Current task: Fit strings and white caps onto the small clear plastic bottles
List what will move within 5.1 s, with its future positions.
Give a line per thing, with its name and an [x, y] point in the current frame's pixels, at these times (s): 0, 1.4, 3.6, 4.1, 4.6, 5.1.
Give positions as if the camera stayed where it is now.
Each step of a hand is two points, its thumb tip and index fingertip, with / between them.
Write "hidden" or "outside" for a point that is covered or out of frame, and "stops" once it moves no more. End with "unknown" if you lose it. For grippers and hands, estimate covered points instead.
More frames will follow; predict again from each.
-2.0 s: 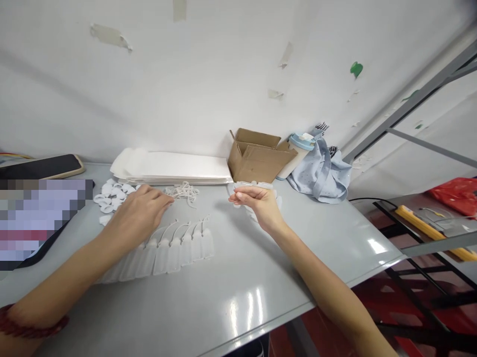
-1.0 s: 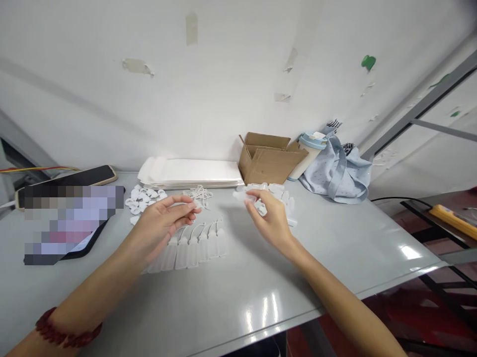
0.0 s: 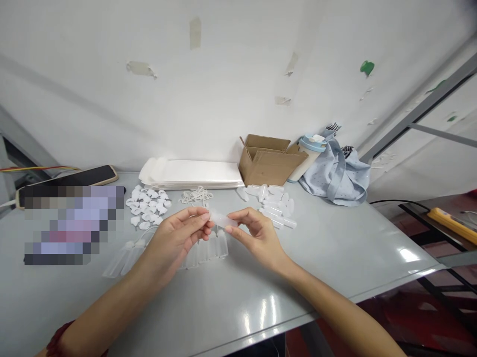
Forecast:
small clear plastic bottle: [226, 221] [230, 234] [232, 243] stops
white string with ring: [211, 219] [228, 211] [226, 223] stops
left hand: [209, 212]/[210, 215] [225, 243]/[234, 219] unknown
right hand: [227, 228]/[229, 221] [231, 230]/[220, 225] [247, 212]/[247, 221] [250, 204]/[246, 204] [248, 204]/[238, 198] [246, 203]/[237, 197]

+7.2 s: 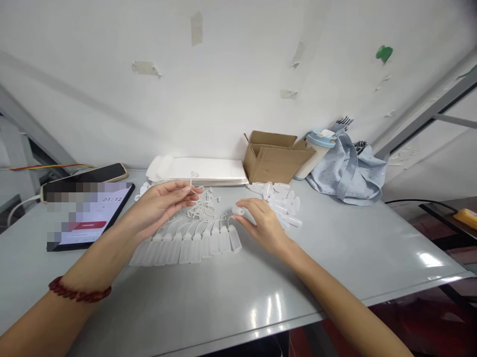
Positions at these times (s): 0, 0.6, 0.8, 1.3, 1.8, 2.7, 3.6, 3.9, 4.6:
small clear plastic bottle: [241, 211] [243, 212] [237, 216] [235, 221] [235, 224] [241, 233] [239, 228] [241, 221] [244, 208]
white string with ring: [193, 179] [214, 203] [220, 218] [220, 224] [218, 218] [226, 222] [232, 207] [232, 202] [240, 189]
left hand: [193, 186]/[194, 189] [210, 207]/[203, 220] [214, 218]/[201, 232] [222, 220]/[206, 238] [229, 222]/[230, 224] [229, 232]/[238, 224] [232, 228]/[238, 226] [239, 219]/[240, 221] [250, 204]/[249, 207]
right hand: [235, 216]/[236, 208] [236, 216]/[233, 207] [234, 218]/[229, 209] [231, 227]/[227, 210] [229, 232]/[225, 216] [235, 248]/[237, 228] [233, 239]/[237, 222] [233, 234]/[238, 218] [244, 217]/[246, 199]

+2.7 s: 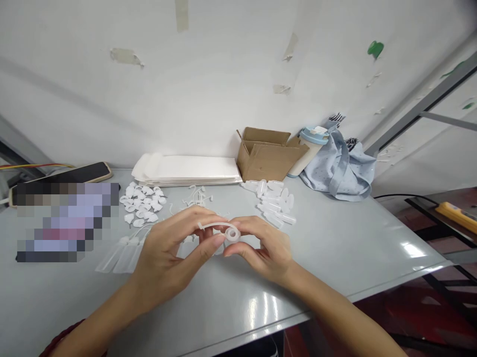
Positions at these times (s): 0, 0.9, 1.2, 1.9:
small clear plastic bottle: [233, 235] [231, 230] [233, 222] [236, 208]
white string with ring: [217, 224] [223, 208] [223, 203] [232, 188]
left hand: [220, 235]/[230, 226] [223, 230]/[229, 228] [231, 220]/[232, 222] [242, 203]/[242, 207]
right hand: [226, 251]/[228, 231] [225, 242]/[229, 224] [225, 236]/[230, 219] [236, 217]/[239, 198]

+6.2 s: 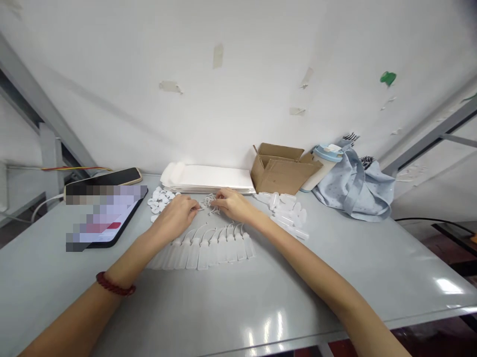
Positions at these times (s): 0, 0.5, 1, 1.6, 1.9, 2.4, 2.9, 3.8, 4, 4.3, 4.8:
small clear plastic bottle: hidden hidden hidden [279, 228] [273, 228] [255, 220] [235, 236] [240, 229] [245, 229] [252, 221] [260, 232]
white string with ring: hidden hidden hidden [210, 199] [206, 203] [202, 193] [233, 224] [247, 208] [248, 209] [256, 204] [260, 218]
left hand: [197, 210]/[200, 211] [201, 228]/[196, 235] [213, 212]/[216, 208] [208, 201]/[208, 205] [205, 202]/[204, 204] [199, 195]/[200, 194] [231, 226]/[233, 225] [234, 226]/[236, 218] [237, 234]/[248, 219] [254, 233]/[262, 217] [263, 238]/[266, 224]
right hand: [218, 204]/[210, 207] [229, 199]/[214, 200] [270, 205]/[265, 205] [286, 235]/[286, 232] [281, 231]/[280, 237] [254, 223]/[253, 219] [237, 241]/[233, 230] [248, 236]/[245, 225] [246, 232]/[248, 225] [254, 218]/[259, 219] [260, 227]/[266, 226]

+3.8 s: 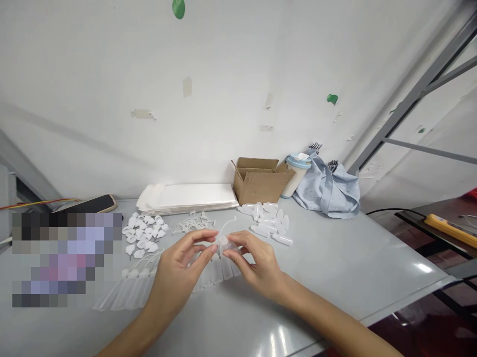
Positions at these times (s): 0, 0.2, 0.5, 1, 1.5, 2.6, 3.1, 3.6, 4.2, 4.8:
small clear plastic bottle: [223, 245] [228, 245] [235, 235] [246, 245] [241, 261] stops
white string with ring: [227, 223] [228, 224] [236, 218] [243, 231] hidden [236, 241] stops
small clear plastic bottle: hidden hidden hidden hidden [258, 226] [250, 229] [231, 244] [224, 247] [226, 249] [227, 253]
white string with ring: hidden hidden hidden hidden hidden [198, 225] [192, 217] [214, 239] [222, 232] [217, 232]
left hand: [215, 244]/[216, 235] [218, 252]/[227, 235] [236, 247]/[242, 230] [247, 251]/[248, 236] [245, 268]/[247, 251] [195, 235]/[203, 228] [190, 221]/[192, 217] [210, 240]/[213, 241] [217, 250]/[225, 245] [225, 250]/[227, 252]
right hand: [229, 252]/[225, 241] [227, 248]/[229, 240] [234, 232]/[241, 232] [242, 240]/[248, 238] [257, 222]/[258, 228] [249, 231]/[247, 227] [229, 251]/[225, 242] [225, 256]/[222, 246] [225, 259]/[222, 241] [226, 263]/[225, 247]

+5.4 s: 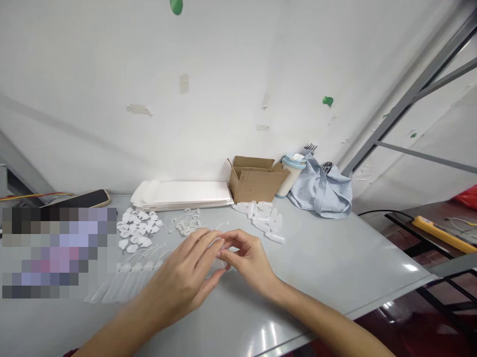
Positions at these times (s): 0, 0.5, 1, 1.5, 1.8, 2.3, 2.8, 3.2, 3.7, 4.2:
small clear plastic bottle: [222, 254] [151, 324] [96, 354] outside stops
white string with ring: [222, 226] [165, 281] [123, 304] stops
small clear plastic bottle: hidden hidden hidden hidden hidden [267, 231] [266, 234] [266, 234] [260, 230] [232, 234]
left hand: [216, 265]/[228, 244] [140, 340]/[157, 300] outside/[113, 323] [131, 272]/[141, 255] [180, 233]/[182, 229] [180, 216]/[177, 219] [173, 221]/[171, 223] [174, 223]/[172, 226] [174, 219]/[173, 220] [177, 217]/[174, 219]
right hand: [214, 253]/[216, 241] [218, 245]/[218, 242] [232, 224]/[232, 226] [242, 217]/[241, 220] [253, 220]/[249, 218] [269, 238]/[266, 228] [272, 238]/[268, 239] [270, 240]/[266, 233] [267, 235]/[263, 233] [232, 237]/[228, 232]

